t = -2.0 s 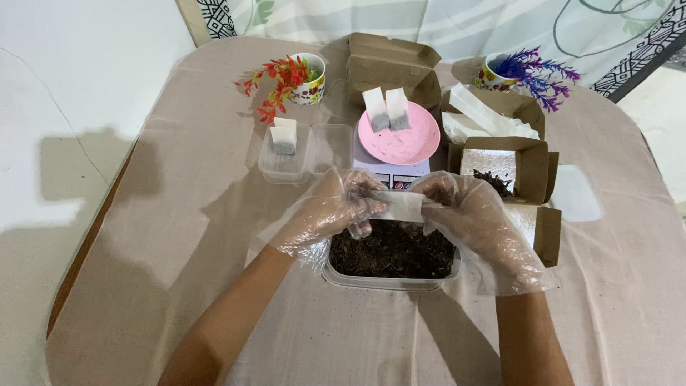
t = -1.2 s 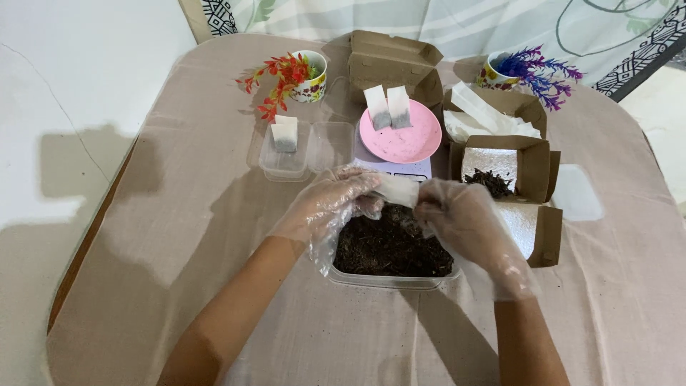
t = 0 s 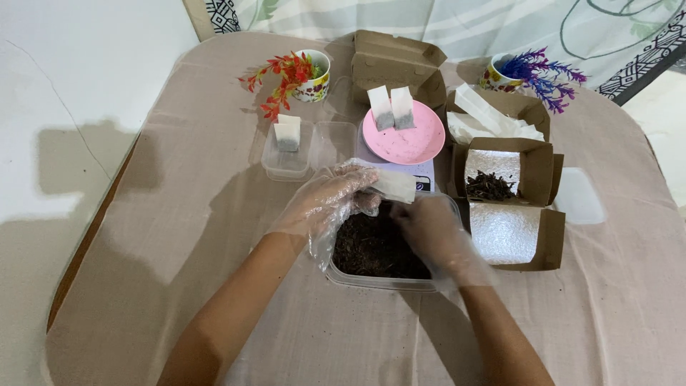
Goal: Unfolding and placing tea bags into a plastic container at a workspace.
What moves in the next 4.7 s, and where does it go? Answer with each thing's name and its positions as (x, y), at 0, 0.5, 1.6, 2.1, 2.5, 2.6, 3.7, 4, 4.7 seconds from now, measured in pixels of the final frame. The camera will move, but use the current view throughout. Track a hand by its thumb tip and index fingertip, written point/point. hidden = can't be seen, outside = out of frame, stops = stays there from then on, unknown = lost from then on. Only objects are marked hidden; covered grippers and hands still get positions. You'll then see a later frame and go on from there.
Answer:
white paper tea bag: (394, 187) (396, 186) (395, 186) (395, 185) (394, 190) (396, 191) (405, 201) (405, 201) (411, 193)
pinch of dark tea leaves: hidden hidden hidden hidden (430, 212) (441, 201) (425, 211) (426, 214) hidden
left hand: (377, 176)/(380, 177) (370, 185)/(381, 187) (371, 182)/(381, 183) (374, 175)/(378, 182) (371, 181)/(375, 184) (375, 184)/(379, 190) (388, 192)/(390, 194) (392, 190)/(391, 193) (398, 196)/(403, 196)
right hand: (396, 211)/(400, 211) (400, 244)/(399, 234) (406, 242)/(401, 228) (406, 227)/(407, 224) (421, 221)/(420, 215) (425, 207)/(427, 200) (435, 205)/(422, 200) (446, 210)/(431, 202) (423, 201)/(424, 200)

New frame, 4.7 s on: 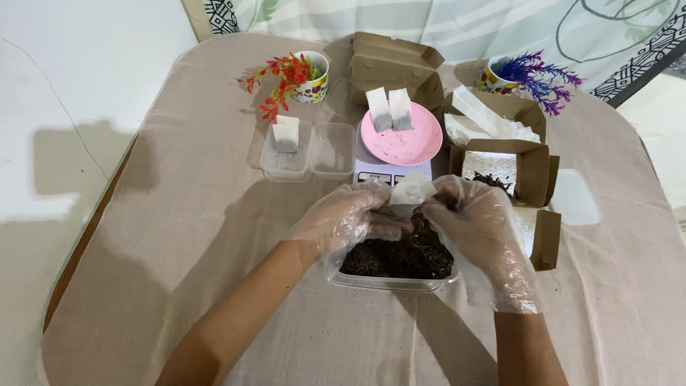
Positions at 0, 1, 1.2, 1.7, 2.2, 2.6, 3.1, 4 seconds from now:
white paper tea bag: (408, 194) (403, 197) (397, 191) (400, 195) (380, 197) (381, 196) (387, 199) (389, 198)
left hand: (395, 197)/(400, 197) (387, 187)/(382, 182) (387, 184)/(383, 181) (392, 198)/(390, 184) (385, 187)/(378, 179) (388, 195)/(380, 185) (394, 206)/(386, 202) (386, 185)/(379, 187)
right hand: (420, 202)/(421, 202) (402, 218)/(399, 217) (399, 222)/(403, 222) (389, 215)/(395, 211) (415, 232)/(407, 234) (410, 229)/(405, 230) (405, 238)/(402, 228) (378, 235)/(390, 227)

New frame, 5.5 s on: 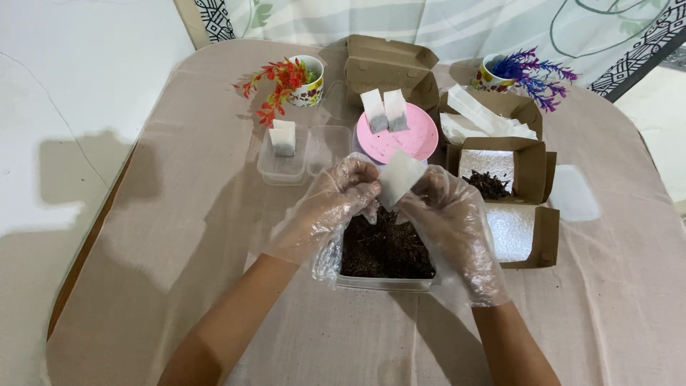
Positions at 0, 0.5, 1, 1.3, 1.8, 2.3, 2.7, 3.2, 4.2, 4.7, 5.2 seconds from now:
white paper tea bag: (400, 178) (405, 181) (398, 177) (400, 181) (403, 184) (402, 185) (384, 187) (403, 175) (402, 165) (409, 176) (401, 203)
left hand: (379, 191)/(380, 178) (393, 192)/(383, 179) (389, 190)/(378, 180) (393, 189)/(381, 182) (398, 201)/(386, 185) (402, 203)/(389, 190) (385, 197)/(384, 177) (379, 177)/(378, 168) (390, 186)/(374, 170) (396, 190)/(390, 181) (387, 214)/(393, 201)
right hand: (388, 189)/(394, 193) (395, 185)/(411, 176) (404, 181)/(420, 177) (414, 171)/(413, 186) (424, 182)/(418, 181) (411, 169)/(408, 183) (385, 193)/(393, 174) (386, 192)/(389, 183) (396, 178)/(398, 177) (405, 166)/(407, 186) (390, 198)/(407, 198)

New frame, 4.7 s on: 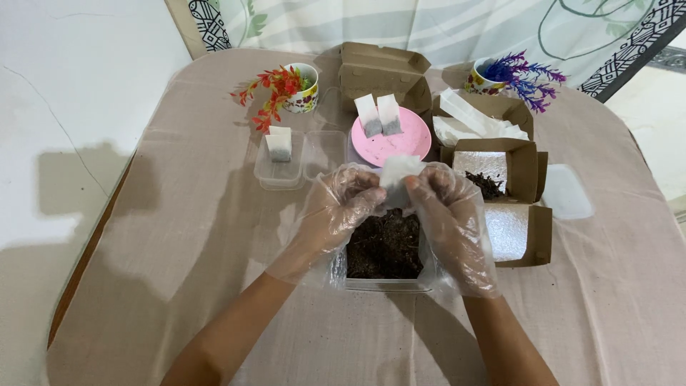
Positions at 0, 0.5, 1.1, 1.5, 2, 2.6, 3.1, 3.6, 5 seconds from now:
white paper tea bag: (400, 178) (394, 204) (413, 219) (392, 213) (419, 131) (411, 132) stops
white paper tea bag: (389, 115) (389, 115) (389, 115) (389, 115) (389, 115) (389, 116) (391, 113) (393, 137) (390, 197)
left hand: (387, 191)/(382, 184) (380, 216)/(386, 203) (357, 180)/(358, 176) (381, 223)/(390, 218) (384, 221)/(381, 225) (379, 218)/(378, 217) (362, 218)/(372, 222) (376, 196)/(358, 150) (385, 196)/(377, 193)
right hand: (396, 168)/(398, 187) (381, 199)/(397, 199) (418, 197)/(422, 206) (382, 204)/(393, 212) (421, 119)/(424, 120) (400, 105)/(406, 101) (397, 103)/(396, 101) (394, 148)/(399, 138) (377, 221)/(381, 218)

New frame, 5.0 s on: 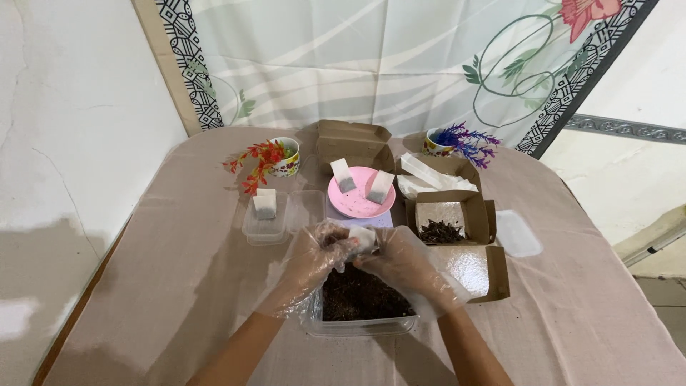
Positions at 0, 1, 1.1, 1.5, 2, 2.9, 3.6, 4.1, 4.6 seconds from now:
white paper tea bag: (362, 240) (358, 221) (352, 226) (356, 223) (361, 220) (353, 224) (352, 224) (355, 217) (360, 216)
left hand: (358, 240)/(352, 238) (357, 243)/(350, 235) (354, 237)/(348, 233) (350, 232)/(345, 226) (349, 230)/(345, 225) (354, 232)/(340, 223) (357, 232)/(349, 220) (352, 231)/(348, 219) (354, 240)/(353, 226)
right hand: (353, 261)/(356, 258) (355, 239)/(349, 225) (356, 244)/(346, 228) (356, 240)/(353, 234) (350, 234)/(347, 224) (355, 226)/(354, 220) (349, 235)/(354, 216) (351, 223)/(353, 214) (359, 220)/(355, 220)

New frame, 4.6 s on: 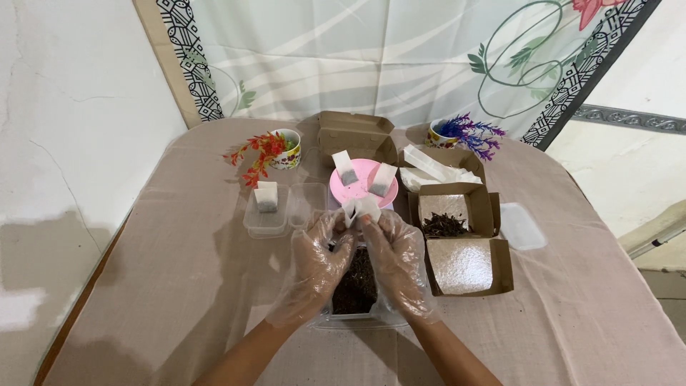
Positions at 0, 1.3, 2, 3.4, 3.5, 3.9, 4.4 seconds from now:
white paper tea bag: (361, 209) (355, 216) (353, 238) stops
left hand: (355, 234)/(354, 219) (362, 226)/(359, 221) (353, 216)/(352, 219) (347, 216)/(345, 202) (352, 224)/(353, 212) (359, 229)/(357, 215) (355, 227)/(352, 221)
right hand: (360, 214)/(356, 213) (361, 223)/(366, 227) (355, 219)/(362, 221) (349, 217)/(358, 217) (353, 219)/(359, 219) (353, 221)/(355, 225) (355, 225)/(361, 220)

